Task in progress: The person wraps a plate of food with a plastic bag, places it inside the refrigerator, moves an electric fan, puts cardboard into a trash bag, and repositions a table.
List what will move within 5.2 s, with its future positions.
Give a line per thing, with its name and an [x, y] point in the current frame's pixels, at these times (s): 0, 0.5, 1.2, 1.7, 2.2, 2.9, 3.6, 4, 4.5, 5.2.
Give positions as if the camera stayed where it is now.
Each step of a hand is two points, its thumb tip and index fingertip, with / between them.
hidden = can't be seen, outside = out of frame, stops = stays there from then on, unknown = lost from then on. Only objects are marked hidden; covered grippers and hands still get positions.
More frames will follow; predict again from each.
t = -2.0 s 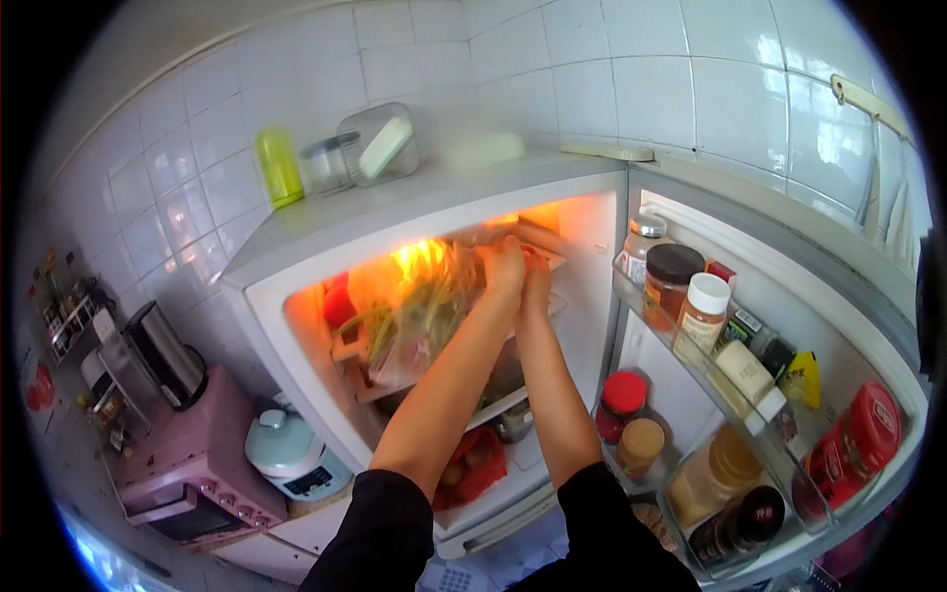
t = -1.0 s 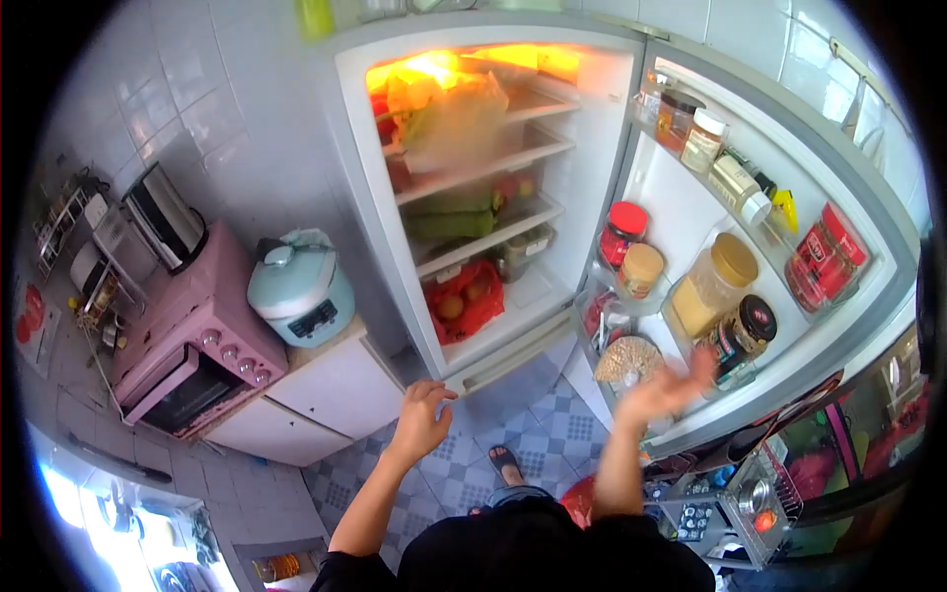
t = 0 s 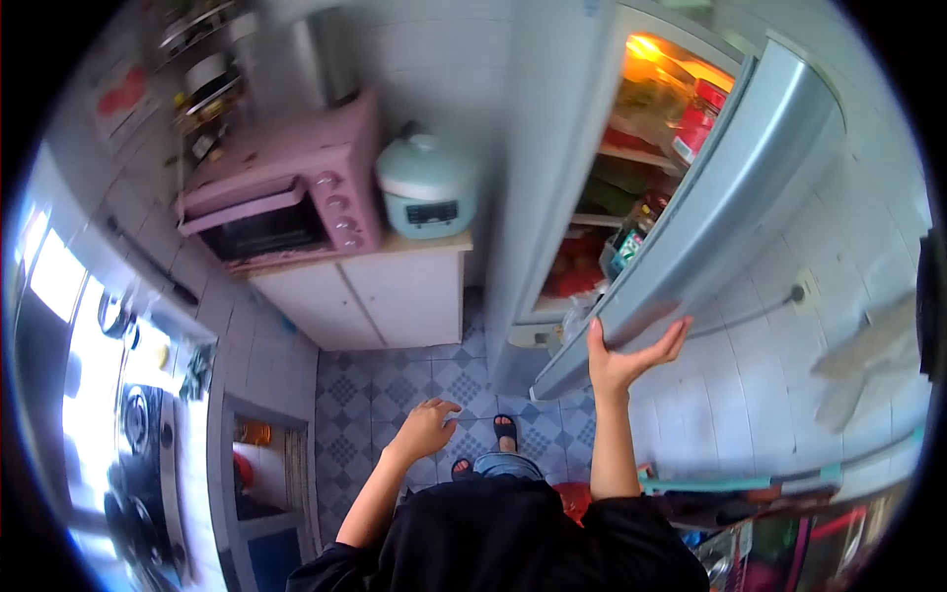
refrigerator door: [710, 222] [642, 222] hidden hidden hidden hidden outside outside hidden hidden
left hand: [452, 423]/[456, 410] [414, 457]/[408, 447] outside outside outside outside unknown
right hand: [600, 321]/[682, 321] [534, 216]/[592, 207] outside unknown

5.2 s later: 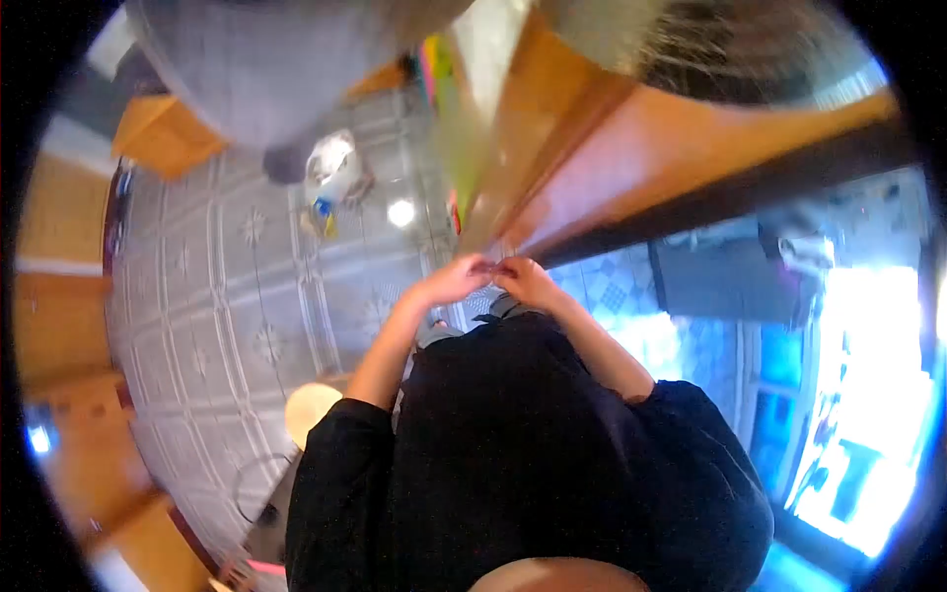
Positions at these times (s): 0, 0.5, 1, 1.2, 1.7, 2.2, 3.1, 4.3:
beige patterned cap: [274, 59] [274, 59] [274, 59] [274, 59] [274, 59] [281, 176] [229, 146] hidden
left hand: [491, 283]/[495, 273] [507, 265]/[520, 268] [333, 269]/[343, 264] [320, 329]/[325, 327] [299, 329]/[305, 330] [298, 316]/[301, 316] unknown
right hand: [495, 280]/[497, 275] [549, 263]/[551, 256] [418, 283]/[420, 284] [391, 265]/[396, 269] [347, 250]/[351, 249] [346, 265]/[350, 265] [173, 292]/[204, 261] [352, 255]/[356, 253]

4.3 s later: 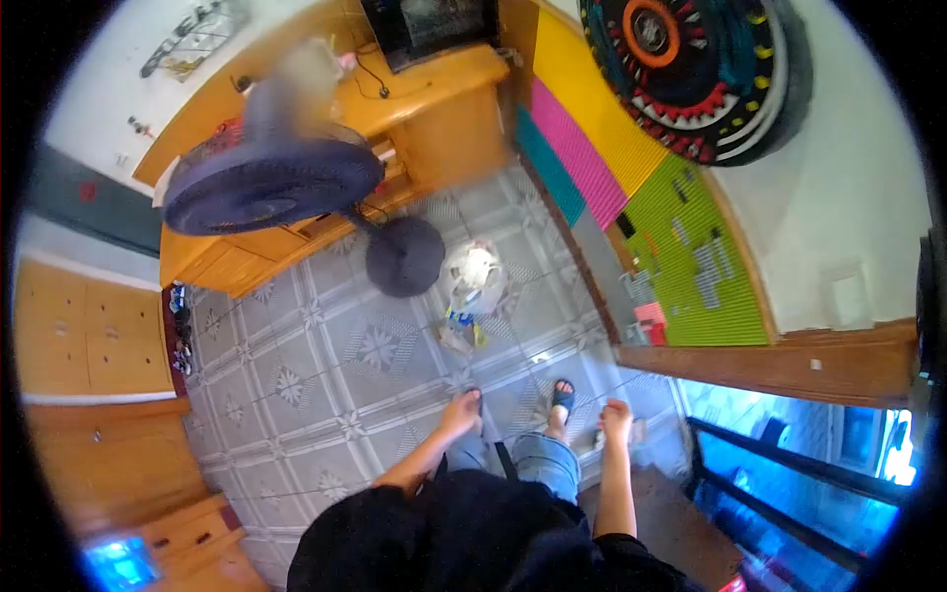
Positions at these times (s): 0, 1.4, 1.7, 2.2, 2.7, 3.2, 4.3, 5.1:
blue and yellow wrapper: [466, 324] [560, 375] [584, 412] [722, 427] hidden hidden hidden hidden
black-framed sliding glass door: [792, 481] [792, 481] [792, 481] [792, 481] [792, 481] [805, 503] [851, 486] [875, 388]
left hand: [477, 405]/[475, 403] [421, 400]/[424, 405] [460, 371]/[461, 377] [523, 377]/[522, 383] [670, 393]/[667, 394] [783, 389]/[785, 355] [778, 365]/[763, 336] [772, 367]/[752, 337]
right hand: [606, 406]/[606, 403] [537, 413]/[547, 413] [555, 433]/[557, 437] [715, 424]/[711, 420] [848, 436]/[843, 456] [856, 479]/[849, 485] [849, 441]/[846, 453] [854, 369]/[852, 380]

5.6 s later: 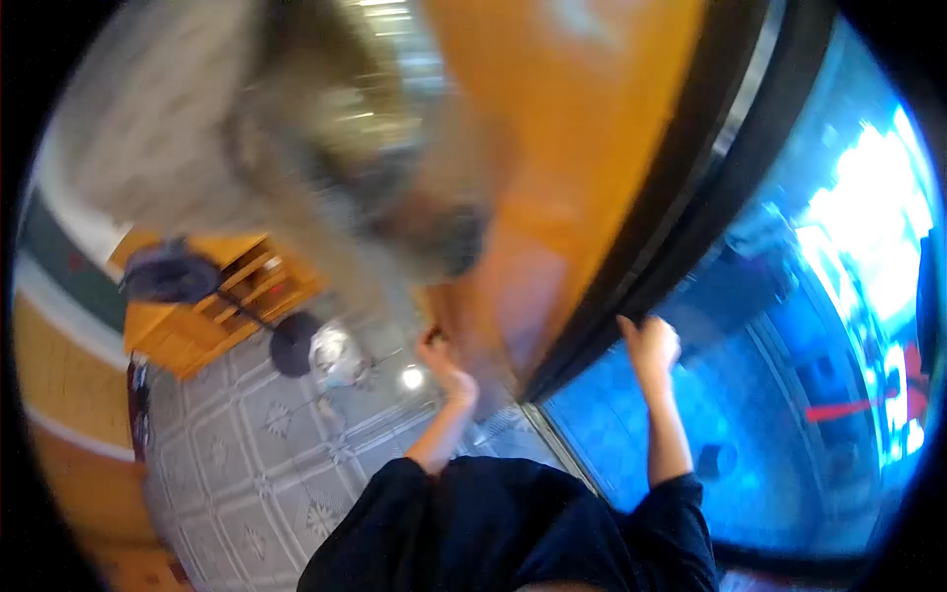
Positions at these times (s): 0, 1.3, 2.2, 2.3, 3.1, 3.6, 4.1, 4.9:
black-framed sliding glass door: [755, 340] [511, 425] stops
dark purple pedestal fan: [170, 274] [170, 274] [170, 274] [169, 278] [173, 284] [174, 285] [199, 258] [233, 216]
left hand: [443, 343]/[431, 331] [297, 478]/[295, 476] [134, 315]/[140, 314] [136, 298]/[144, 296] [147, 288]/[158, 269] [146, 260]/[165, 256] [171, 238]/[182, 234] [194, 201]/[214, 188]
right hand: [623, 320]/[643, 337] [176, 504]/[172, 498] [200, 242]/[209, 238] [187, 243]/[197, 237] [181, 263]/[183, 257] [168, 291]/[173, 285] [181, 271]/[185, 264] [219, 225]/[222, 220]

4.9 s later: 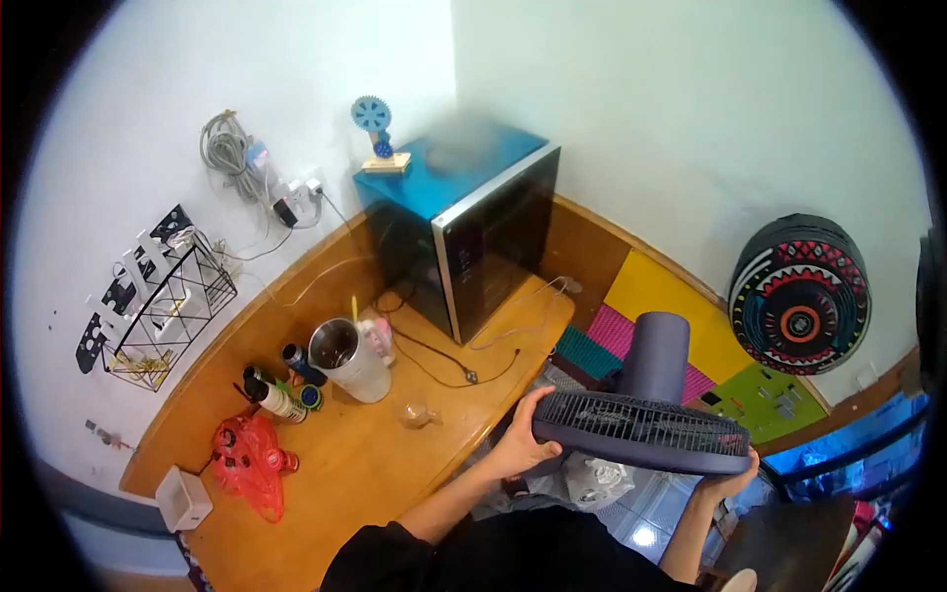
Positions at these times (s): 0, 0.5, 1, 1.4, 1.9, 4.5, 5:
dark purple pedestal fan: [641, 429] [658, 395] [676, 355] [680, 368] [664, 355] stops
small red-lidded jar: [286, 462] [286, 462] [286, 462] [286, 462] [286, 462] [286, 462] [261, 454]
left hand: [563, 447]/[550, 390] [573, 399]/[556, 349] [603, 353]/[586, 312] [611, 366]/[587, 319] [491, 491]/[487, 484] unknown
right hand: [753, 456]/[747, 447] [761, 424]/[754, 410] [765, 383]/[759, 373] [768, 399]/[765, 386] [732, 447]/[728, 446] unknown

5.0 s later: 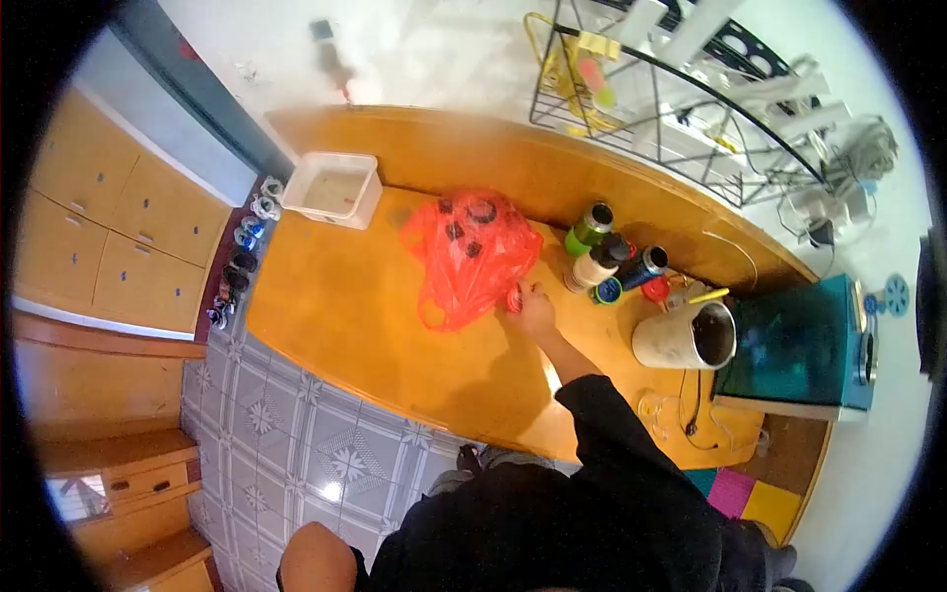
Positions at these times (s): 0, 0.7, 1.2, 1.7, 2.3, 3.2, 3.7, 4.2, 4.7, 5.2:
red plastic bag with items: [471, 255] [490, 231] [527, 230] [530, 231] [530, 231] hidden hidden hidden hidden hidden
small red-lidded jar: [506, 268] [483, 221] hidden hidden hidden hidden hidden hidden hidden hidden

